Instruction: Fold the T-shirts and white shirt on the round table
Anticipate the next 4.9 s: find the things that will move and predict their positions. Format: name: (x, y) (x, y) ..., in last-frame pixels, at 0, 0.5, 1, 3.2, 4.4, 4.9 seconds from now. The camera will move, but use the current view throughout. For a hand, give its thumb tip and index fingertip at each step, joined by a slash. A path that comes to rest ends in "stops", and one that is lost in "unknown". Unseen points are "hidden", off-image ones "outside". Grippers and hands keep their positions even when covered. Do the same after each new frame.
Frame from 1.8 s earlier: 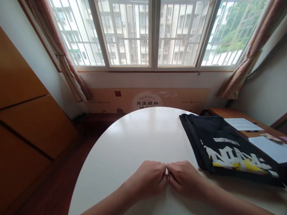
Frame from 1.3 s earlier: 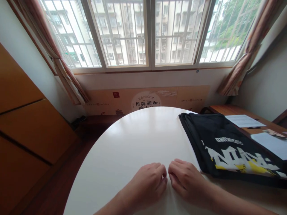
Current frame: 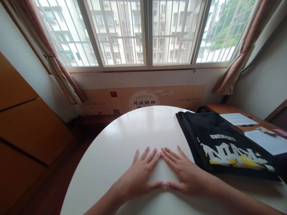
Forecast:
black T-shirt with yellow and white print: (222, 143) (222, 143) (222, 143) (220, 142) (150, 180) (161, 150)
right hand: (164, 187)/(159, 154) (164, 186)/(159, 154) (164, 186)/(159, 154) (217, 132)/(223, 138) (149, 151)/(156, 159) (170, 113)/(169, 114)

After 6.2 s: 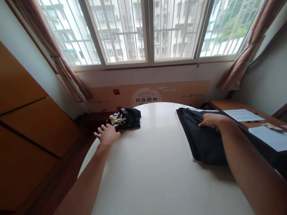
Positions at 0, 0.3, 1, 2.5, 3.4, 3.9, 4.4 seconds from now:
black T-shirt with yellow and white print: (123, 119) (122, 120) (108, 128) (108, 128) (108, 128) (108, 128) hidden
plain black T-shirt: (213, 137) (213, 135) (142, 114) (155, 137) (151, 135) (112, 116) (124, 123)
left hand: (118, 133)/(110, 126) (129, 131)/(129, 125) (166, 139)/(163, 129) unknown
right hand: (196, 125)/(200, 120) (198, 120)/(202, 119) (168, 92)/(167, 98) (177, 104)/(179, 103) (160, 119)/(159, 116) (168, 111)/(167, 108) (199, 130)/(208, 129)

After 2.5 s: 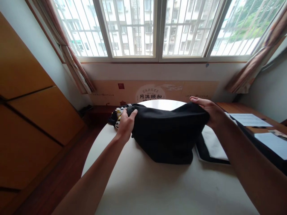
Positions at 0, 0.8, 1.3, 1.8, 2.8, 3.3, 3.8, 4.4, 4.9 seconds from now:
plain black T-shirt: (166, 131) (164, 129) (122, 107) (131, 116) (128, 117) stops
white T-shirt: (215, 143) (215, 143) (215, 143) (215, 143) (175, 115) (164, 136) (166, 127) (163, 121) (169, 127)
right hand: (189, 101)/(191, 100) (170, 115)/(169, 111) (179, 107)/(176, 105) (207, 130)/(216, 129) (220, 77)/(219, 91) (168, 127)/(174, 128) (188, 119)/(184, 115) (192, 113)/(196, 115) (188, 105)/(186, 111)

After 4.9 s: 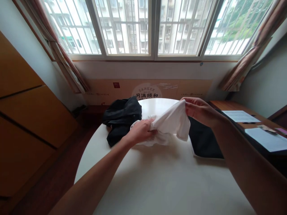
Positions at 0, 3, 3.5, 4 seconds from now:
white T-shirt: (164, 125) (124, 105) stops
black T-shirt with pink lettering: (207, 139) (172, 127) (164, 128) (166, 125)
left hand: (157, 131)/(155, 124) (165, 129)/(165, 125) unknown
right hand: (181, 103)/(179, 109) (174, 105)/(183, 114) (169, 107)/(164, 111) (197, 93)/(195, 93)

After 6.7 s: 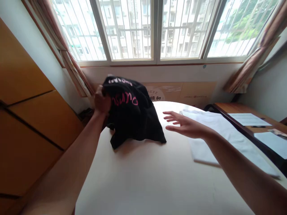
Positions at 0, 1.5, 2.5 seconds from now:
white shirt: (222, 136) (222, 136) (215, 138)
left hand: (109, 92)/(109, 91) (147, 132)/(149, 131) (169, 124)/(164, 117)
right hand: (166, 129)/(163, 115) (197, 132)/(203, 133) (201, 132)/(205, 133)

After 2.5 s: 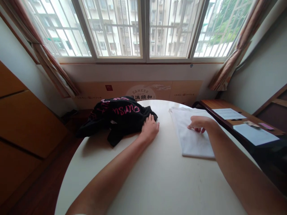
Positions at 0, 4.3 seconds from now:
black T-shirt with pink lettering: (122, 116) (106, 115)
white shirt: (196, 134) (159, 130)
left hand: (158, 123)/(154, 117) (134, 115)/(133, 116)
right hand: (188, 129)/(192, 130) (174, 109)/(175, 105)

